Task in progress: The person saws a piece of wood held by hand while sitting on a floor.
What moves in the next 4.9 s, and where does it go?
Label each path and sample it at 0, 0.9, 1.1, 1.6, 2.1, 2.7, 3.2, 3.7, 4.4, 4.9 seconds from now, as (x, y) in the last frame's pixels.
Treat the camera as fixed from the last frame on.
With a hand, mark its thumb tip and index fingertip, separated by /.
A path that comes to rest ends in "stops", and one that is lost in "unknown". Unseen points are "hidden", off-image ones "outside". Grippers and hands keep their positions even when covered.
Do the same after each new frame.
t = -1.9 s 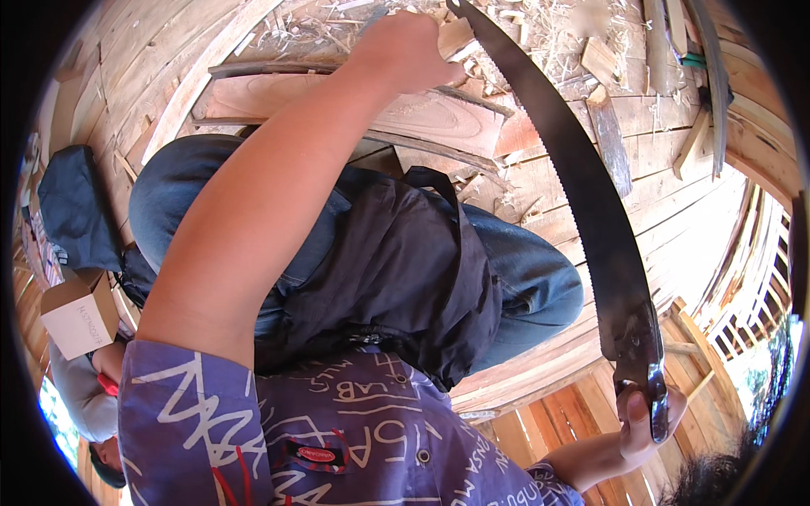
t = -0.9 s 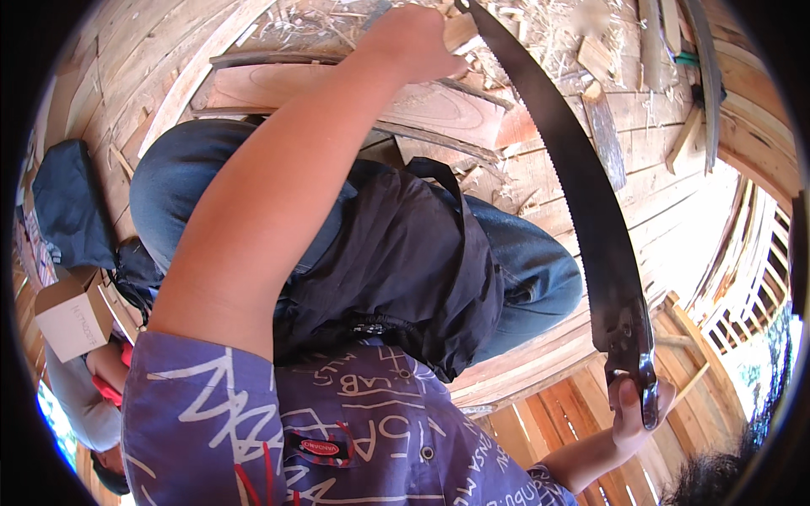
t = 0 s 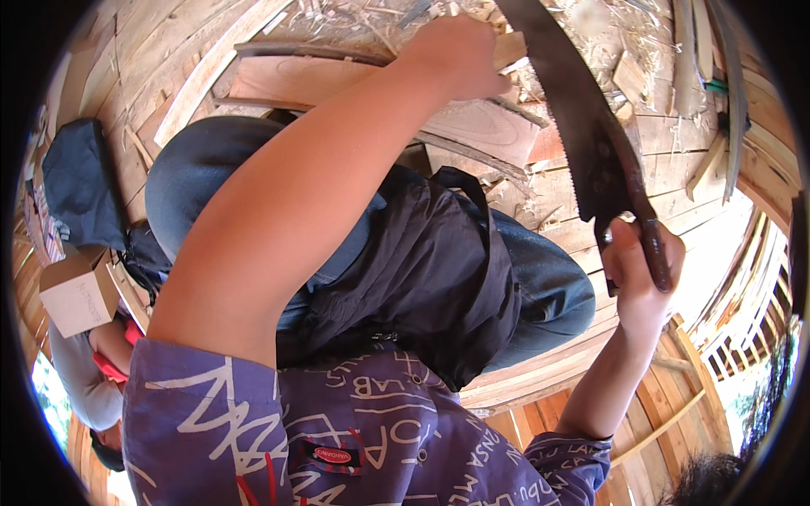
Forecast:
hand saw with dark handle: (580, 111) (602, 186) (583, 114) (603, 208) (607, 201) (589, 135) (610, 230) (584, 122) (611, 240) (601, 184)
left hand: (501, 83)/(469, 56) (504, 81)/(472, 55) (503, 83)/(474, 58) (502, 78)/(470, 47) (503, 77)/(471, 44) (500, 78)/(471, 53) (503, 81)/(473, 53) (508, 87)/(485, 61) (506, 82)/(477, 46) (501, 88)/(471, 57)
right hand: (617, 221)/(621, 256) (620, 335)/(627, 359) (624, 220)/(628, 255) (612, 392)/(607, 403) (626, 374)/(622, 389) (615, 243)/(617, 274) (609, 417)/(608, 421) (618, 224)/(621, 260) (605, 432)/(604, 436) (623, 327)/(622, 349)

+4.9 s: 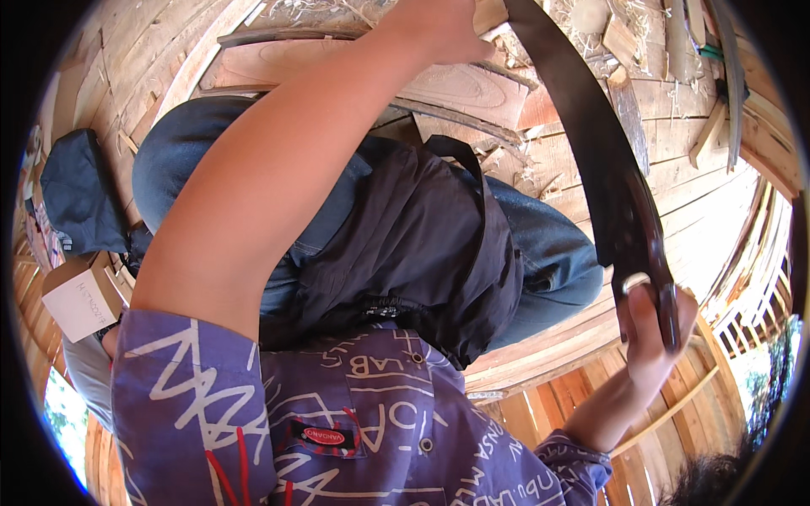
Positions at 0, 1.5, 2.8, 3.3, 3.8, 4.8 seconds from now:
hand saw with dark handle: (599, 139) (591, 106) (591, 98) (606, 205) (584, 97) (566, 75)
left hand: (488, 53)/(456, 26) (484, 33)/(449, 13) (483, 33)/(446, 9) (484, 38)/(452, 13) (482, 42)/(446, 19) (494, 50)/(464, 26)
right hand: (635, 290)/(636, 317) (640, 233)/(642, 269) (632, 209)/(635, 241) (612, 409)/(622, 397) (628, 208)/(630, 239) (607, 179)/(615, 216)

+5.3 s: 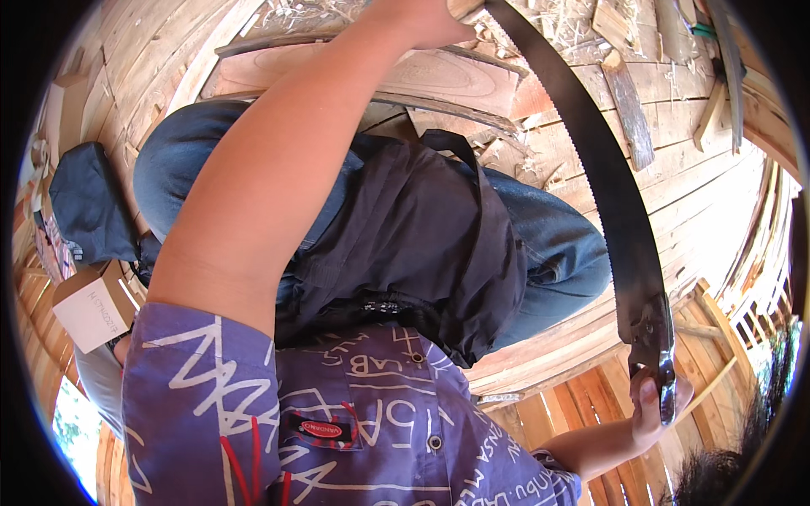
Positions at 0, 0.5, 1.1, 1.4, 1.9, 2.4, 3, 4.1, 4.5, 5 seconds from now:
hand saw with dark handle: (611, 177) (556, 70) (610, 173) (565, 89) (608, 171) (569, 98) (705, 226) (677, 254) (676, 194) (652, 148)
narrow light wood strip: (462, 6) outside (465, 12) (457, 6) (469, 11) (468, 6) (399, 83) (384, 126) stops
left hand: (476, 36)/(442, 17) (463, 31)/(429, 14) (470, 30)/(439, 11) (464, 30)/(429, 10) (466, 28)/(433, 8) (460, 31)/(422, 15) (379, 48)/outside (271, 151)/(263, 139) (241, 166)/(239, 157) (155, 128)/(135, 113)
right hand: (649, 383)/(642, 391) (609, 172)/(623, 211) (652, 356)/(648, 368) (615, 200)/(632, 241) (640, 353)/(639, 364) (594, 203)/(598, 230) (618, 328)/(599, 341) (579, 351)/(559, 363) (597, 318)/(576, 335) (612, 277)/(598, 298)

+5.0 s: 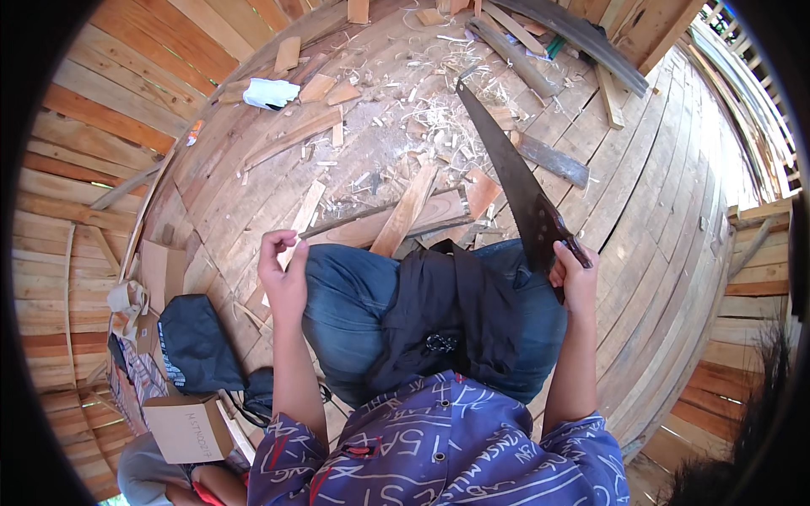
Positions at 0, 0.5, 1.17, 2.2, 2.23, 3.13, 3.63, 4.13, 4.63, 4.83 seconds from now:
hand saw with dark handle: (510, 167) (514, 161) (440, 144) (475, 143) (478, 143) (460, 144) (424, 157) (432, 174) (423, 168) (419, 163)
narrow light wood strip: (404, 213) (419, 199) (424, 202) (421, 201) (422, 200) (428, 203) stops
left hand: (303, 243)/(292, 236) (431, 226)/(401, 192) (441, 232)/(406, 197) (424, 224)/(400, 209) (423, 224)/(399, 209) (444, 233)/(404, 211) (451, 235)/(411, 213) (452, 236)/(415, 217) (451, 235)/(417, 217) (441, 233)/(418, 217)
right hand: (557, 242)/(563, 261) (557, 239)/(563, 260) (490, 211)/(507, 229) (494, 204)/(501, 220) (495, 203)/(502, 220) (493, 212)/(504, 229) (493, 221)/(512, 234) (510, 232)/(531, 242) (487, 219)/(505, 230) (488, 215)/(506, 228)

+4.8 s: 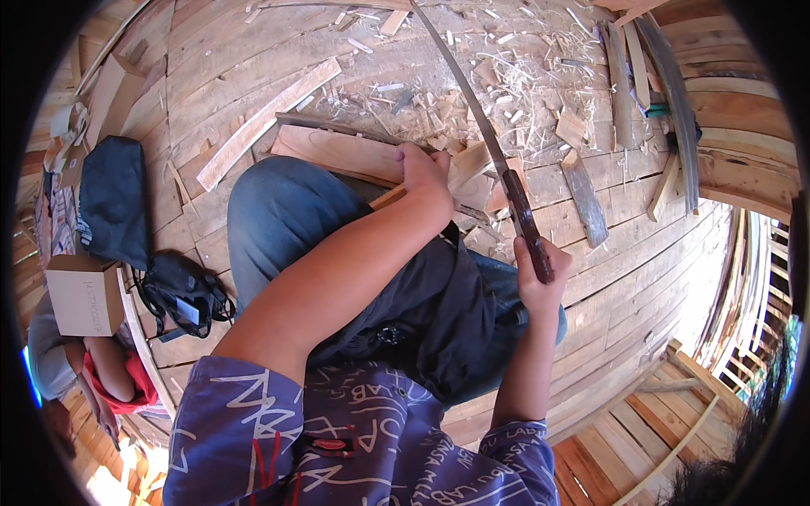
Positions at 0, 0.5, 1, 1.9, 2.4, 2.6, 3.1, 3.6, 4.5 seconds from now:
hand saw with dark handle: (482, 124) (503, 164) (514, 167) (531, 194) (529, 196) (542, 212) (550, 216) (527, 200) (543, 217)
left hand: (443, 203)/(427, 167) (430, 195)/(429, 172) (443, 198)/(427, 162) (426, 195)/(427, 170) (445, 200)/(425, 162) stops
right hand: (519, 240)/(527, 265) (537, 284)/(543, 306) (558, 259)/(564, 282) (586, 298)/(590, 321) (578, 292)/(585, 314) (599, 333)/(605, 356) (591, 340)/(601, 364) (569, 311)/(575, 331) (587, 349)/(594, 376)

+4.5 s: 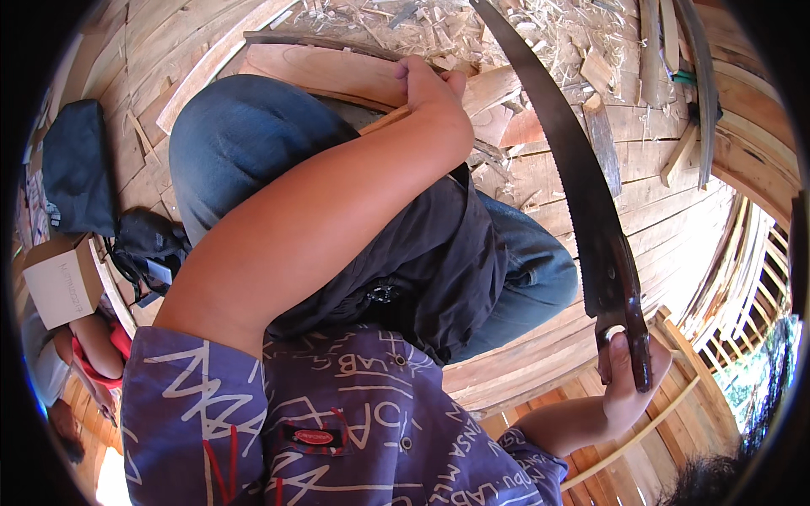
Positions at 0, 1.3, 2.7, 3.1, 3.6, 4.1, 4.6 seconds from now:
hand saw with dark handle: (576, 164) (552, 114) (595, 187) (583, 162) (554, 106) (584, 199) (558, 115)
left hand: (449, 126)/(431, 79) (452, 127)/(430, 81) (451, 125)/(428, 82) (449, 127)/(424, 82) (438, 129)/(429, 98) (451, 128)/(430, 76) (453, 135)/(429, 88)
right hand: (613, 332)/(614, 360) (580, 221)/(585, 253) (642, 349)/(633, 373) (629, 301)/(626, 329) (610, 233)/(610, 265) (612, 362)/(608, 383) (584, 218)/(591, 247)

